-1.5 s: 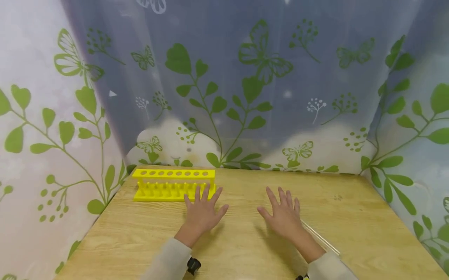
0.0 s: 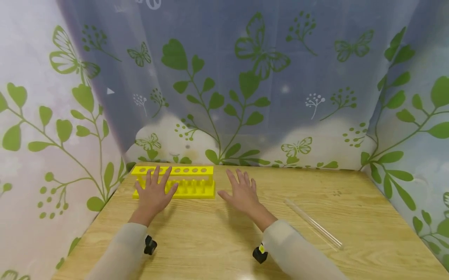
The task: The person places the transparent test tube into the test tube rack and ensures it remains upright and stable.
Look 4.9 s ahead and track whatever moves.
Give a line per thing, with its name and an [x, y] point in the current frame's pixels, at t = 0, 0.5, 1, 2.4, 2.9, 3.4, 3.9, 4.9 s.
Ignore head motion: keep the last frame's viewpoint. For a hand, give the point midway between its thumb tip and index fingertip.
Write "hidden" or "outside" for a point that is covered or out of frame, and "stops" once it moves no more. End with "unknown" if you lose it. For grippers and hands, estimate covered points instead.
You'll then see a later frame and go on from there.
yellow test tube rack: [173, 182] [173, 182] [173, 182] [174, 181] [175, 182] [177, 184] [178, 185] [181, 187]
left hand: [177, 175] [165, 171] [155, 169] [151, 172] [151, 173] [154, 175] [155, 175] [158, 178]
right hand: [223, 178] [215, 174] [207, 170] [202, 174] [203, 175] [206, 176] [208, 177] [211, 179]

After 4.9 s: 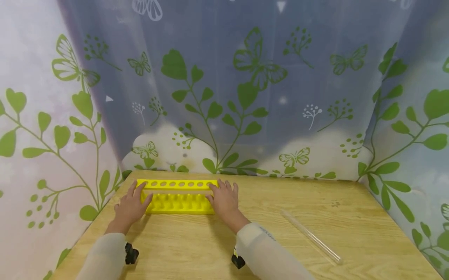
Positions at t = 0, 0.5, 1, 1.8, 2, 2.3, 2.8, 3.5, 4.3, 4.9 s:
yellow test tube rack: [177, 196] [180, 197] [182, 199] [184, 202] [185, 202] [186, 202] [188, 204] [191, 205] [194, 208] [199, 212]
left hand: [154, 186] [155, 187] [157, 189] [158, 192] stops
right hand: [208, 188] [211, 189] [213, 191] [216, 193] [217, 194] [217, 194] [219, 195] [222, 198] [226, 201] [232, 205]

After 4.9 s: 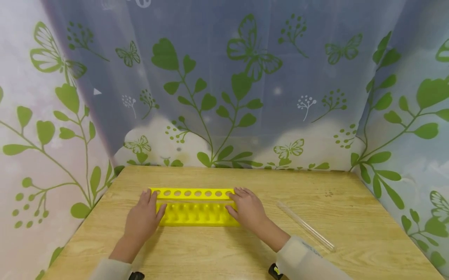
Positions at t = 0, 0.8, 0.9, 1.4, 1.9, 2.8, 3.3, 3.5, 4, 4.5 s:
yellow test tube rack: [194, 206] [201, 210] [202, 210] [206, 212] [212, 214] [221, 217] [229, 220] [232, 221] [238, 223] [239, 223]
left hand: [164, 196] [170, 200] [171, 200] [175, 201] [180, 203] [190, 206] [197, 208] [199, 209] [205, 212] [206, 213]
right hand: [227, 198] [234, 202] [235, 202] [240, 204] [245, 207] [256, 209] [264, 212] [267, 214] [273, 215] [275, 216]

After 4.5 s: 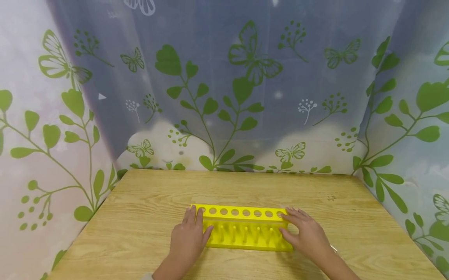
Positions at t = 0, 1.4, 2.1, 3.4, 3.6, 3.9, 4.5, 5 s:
transparent test tube: [310, 229] hidden hidden [306, 225] [305, 225] [305, 224] [302, 219] [301, 211]
right hand: [277, 219] [294, 210] [292, 212] [289, 215] [290, 216] [291, 216] [291, 212] [290, 201]

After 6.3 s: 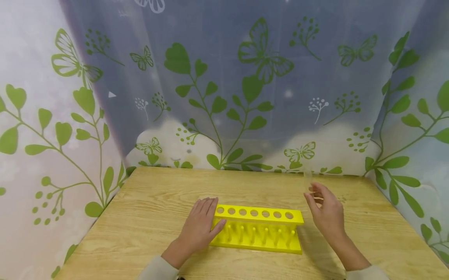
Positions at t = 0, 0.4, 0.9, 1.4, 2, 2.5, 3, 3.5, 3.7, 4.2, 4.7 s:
transparent test tube: [312, 192] [313, 189] [314, 187] [313, 187] [310, 187] [306, 187] [306, 189] [301, 191] [299, 192] [297, 195] [295, 201]
right hand: [303, 187] [306, 185] [309, 184] [310, 182] [309, 182] [305, 182] [303, 182] [299, 185] [297, 187] [294, 188] [294, 190]

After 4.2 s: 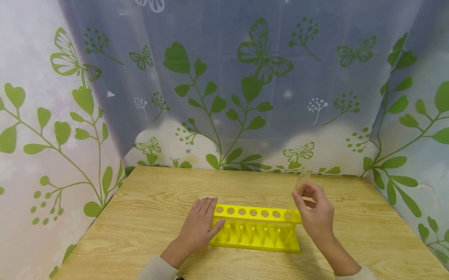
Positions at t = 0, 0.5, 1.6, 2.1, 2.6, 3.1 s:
transparent test tube: [296, 195] [294, 201] [290, 208] stops
right hand: [293, 187] [293, 189] [287, 195] stops

